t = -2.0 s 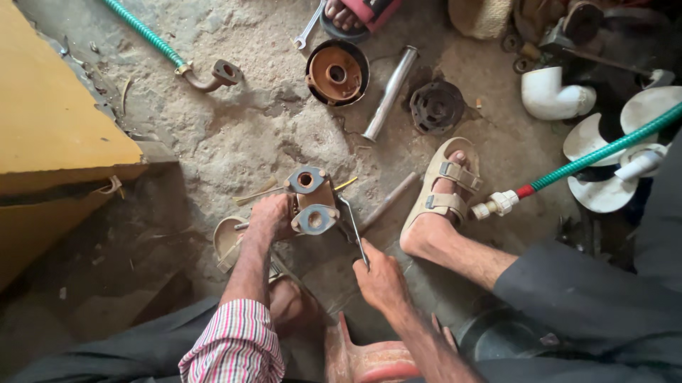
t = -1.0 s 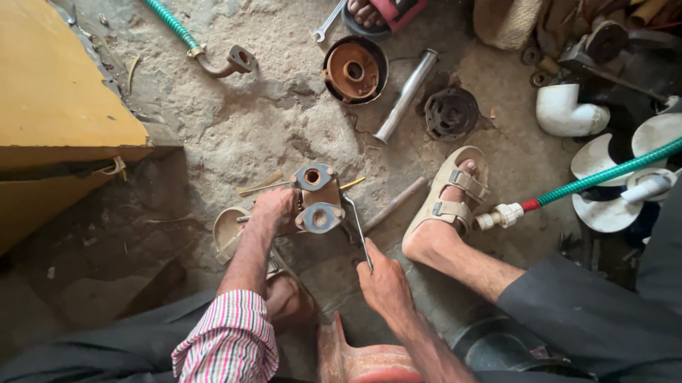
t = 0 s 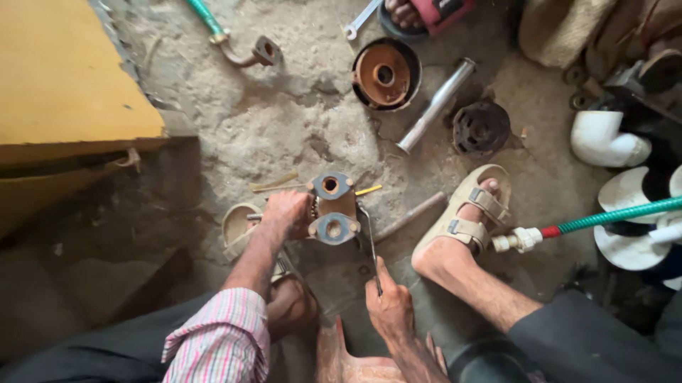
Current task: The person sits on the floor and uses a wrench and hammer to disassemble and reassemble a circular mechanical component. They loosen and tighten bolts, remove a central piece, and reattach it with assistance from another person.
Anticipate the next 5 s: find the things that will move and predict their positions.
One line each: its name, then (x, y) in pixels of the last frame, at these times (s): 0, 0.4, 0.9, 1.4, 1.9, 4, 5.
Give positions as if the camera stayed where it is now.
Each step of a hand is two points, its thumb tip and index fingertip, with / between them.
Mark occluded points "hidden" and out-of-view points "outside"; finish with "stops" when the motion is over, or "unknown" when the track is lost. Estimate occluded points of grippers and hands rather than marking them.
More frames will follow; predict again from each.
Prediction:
rusty pump housing with impeller and rotor: (332, 209) (330, 208) (333, 212) (327, 201) (389, 191) hidden (343, 216)
long offset ring wrench: (373, 247) (386, 244) (411, 124) stops
wooden-handled hammer: (405, 220) (405, 220) (398, 232) (421, 225) outside hidden (417, 183)
left hand: (304, 226)/(302, 213) (304, 230)/(303, 217) (311, 233)/(312, 219) (307, 215)/(309, 206) (357, 190)/(362, 179) unknown
right hand: (372, 281)/(376, 259) (386, 277)/(385, 262) (413, 247)/(401, 227) (431, 230)/(432, 220) outside unknown

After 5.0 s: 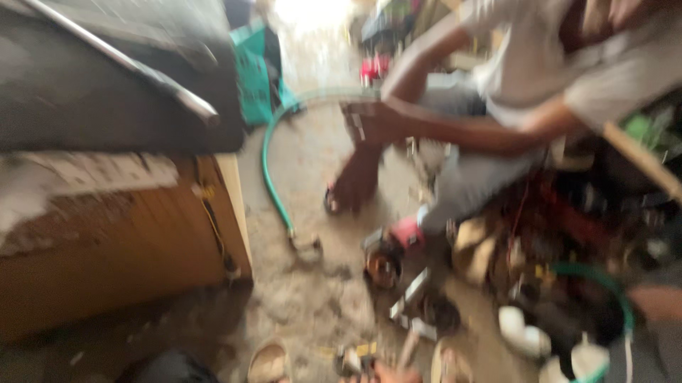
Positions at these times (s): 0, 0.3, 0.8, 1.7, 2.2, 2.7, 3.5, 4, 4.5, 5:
rusty pump housing with impeller and rotor: (357, 365) (368, 369) (378, 349) (362, 357) (363, 351) (362, 350) (371, 352) stops
wooden-handled hammer: (409, 346) (403, 349) (430, 355) outside (406, 354) (403, 363) (420, 348) (427, 343) (411, 363) (437, 340)
left hand: (379, 357)/(375, 339) outside/(372, 365) (366, 352)/(369, 340) (371, 335)/(353, 326) (357, 327)/(348, 321) (353, 326)/(346, 322) (366, 329)/(353, 327) stops
right hand: (372, 352)/(372, 367) (379, 356)/(379, 368) outside/(435, 369) outside outside outside/(398, 374) outside/(434, 381) (412, 380)/(427, 380) outside (423, 379)/(435, 372)

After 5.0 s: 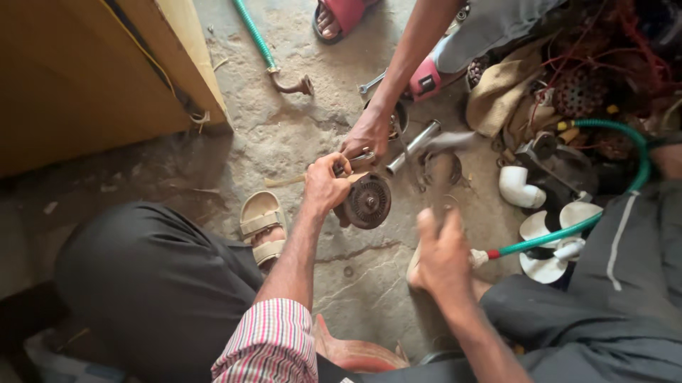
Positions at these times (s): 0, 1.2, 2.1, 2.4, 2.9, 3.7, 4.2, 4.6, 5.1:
wooden-handled hammer: (439, 186) (418, 200) (397, 228) (417, 220) (403, 255) (408, 228) (397, 236) (388, 251) (419, 222)
left hand: (360, 175)/(346, 172) (352, 177)/(339, 173) (357, 175)/(341, 172) (359, 173)/(344, 170) (356, 174)/(340, 171) (351, 176)/(338, 174) (354, 176)/(341, 172) (349, 179)/(340, 176) (345, 187)/(344, 179)
right hand: (419, 222)/(431, 216) (413, 230)/(414, 242) (394, 240)/(397, 245) (408, 249)/(419, 244) (414, 270)/(431, 256) (416, 254)/(429, 241) (408, 260)/(424, 246) (404, 264)/(418, 249) (415, 243)/(433, 238)

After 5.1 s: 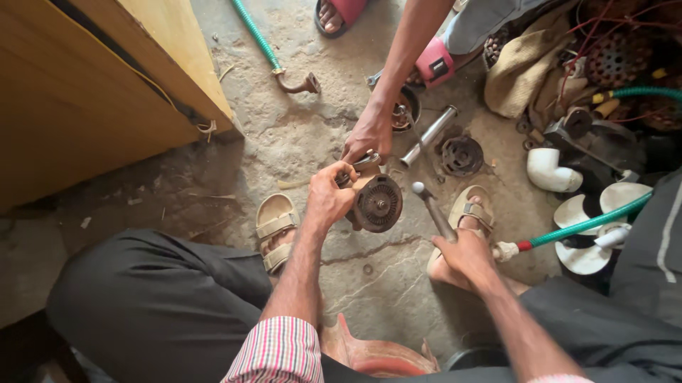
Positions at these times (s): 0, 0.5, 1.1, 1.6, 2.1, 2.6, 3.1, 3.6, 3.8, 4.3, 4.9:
rusty pump housing with impeller and rotor: (373, 198) (368, 227) (365, 250) (353, 265) (355, 270) (359, 240) (353, 249) (356, 239) (362, 237) (367, 236) (368, 238)
long offset ring wrench: (420, 139) (420, 139) (420, 139) (420, 139) (420, 139) (420, 139) (420, 139) (408, 237) (403, 249) stops
left hand: (355, 186)/(353, 178) (350, 229)/(353, 213) (365, 285)/(365, 258) (331, 246)/(337, 223) (345, 248)/(353, 236) (337, 231)/(342, 214) (334, 234)/(340, 214) (338, 226)/(344, 209) (345, 221)/(348, 206) (348, 219)/(352, 205) (348, 226)/(353, 208)
right hand: (436, 238)/(455, 233) (383, 219)/(391, 225) (402, 228)/(381, 224) (406, 242)/(395, 245) (386, 259)/(379, 265) (386, 221)/(387, 215) (424, 168)/(429, 157) (407, 261)/(403, 255) (402, 277)/(405, 262) (404, 271)/(409, 258) (396, 277)/(405, 264)

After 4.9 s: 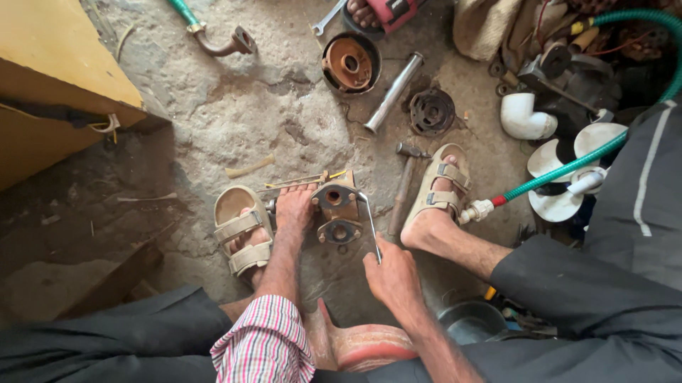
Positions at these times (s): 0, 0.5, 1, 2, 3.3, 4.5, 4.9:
rusty pump housing with impeller and rotor: (336, 210) (332, 219) (331, 223) (325, 210) (321, 199) (327, 199) (327, 204)
long offset ring wrench: (373, 228) (372, 229) (372, 234) (365, 231) (356, 215) stops
left hand: (313, 201)/(315, 180) (309, 209)/(313, 193) (310, 218)/(312, 200) (307, 197)/(309, 174) (319, 204)/(297, 185) (330, 203)/(302, 184) (279, 204)/(280, 204)
right hand: (370, 255)/(377, 237) (371, 259)/(376, 240) (373, 267)/(378, 245) (360, 259)/(370, 235) (349, 233)/(342, 232) (351, 236)/(346, 236) (353, 239)/(348, 236)

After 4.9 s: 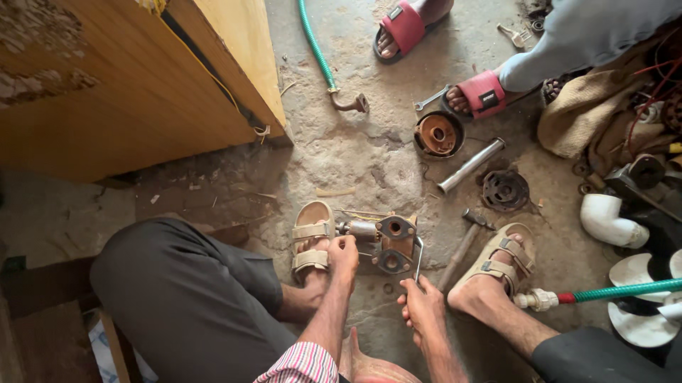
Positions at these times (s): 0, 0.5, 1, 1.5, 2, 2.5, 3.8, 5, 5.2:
rusty pump housing with impeller and rotor: (390, 243) (390, 243) (393, 244) (394, 241) (389, 249) (417, 211) (401, 188) (398, 195) (399, 194)
long offset ring wrench: (418, 266) (417, 268) (415, 270) (435, 269) (433, 276) (490, 209) (415, 228) (414, 241) (413, 242)
left hand: (353, 226)/(354, 228) (361, 228)/(360, 226) (373, 229)/(364, 216) (416, 237)/(400, 213) (413, 241)/(393, 221) (399, 214)/(389, 200) (413, 214)/(382, 177) (406, 224)/(377, 178) (407, 221)/(378, 178)
right hand: (405, 282)/(402, 280) (404, 283)/(399, 279) (400, 282)/(397, 282) (420, 280)/(414, 283) (413, 258)/(395, 257) (451, 212)/(440, 215) (414, 259)/(404, 269) (410, 269)/(398, 274) (407, 269)/(395, 274)

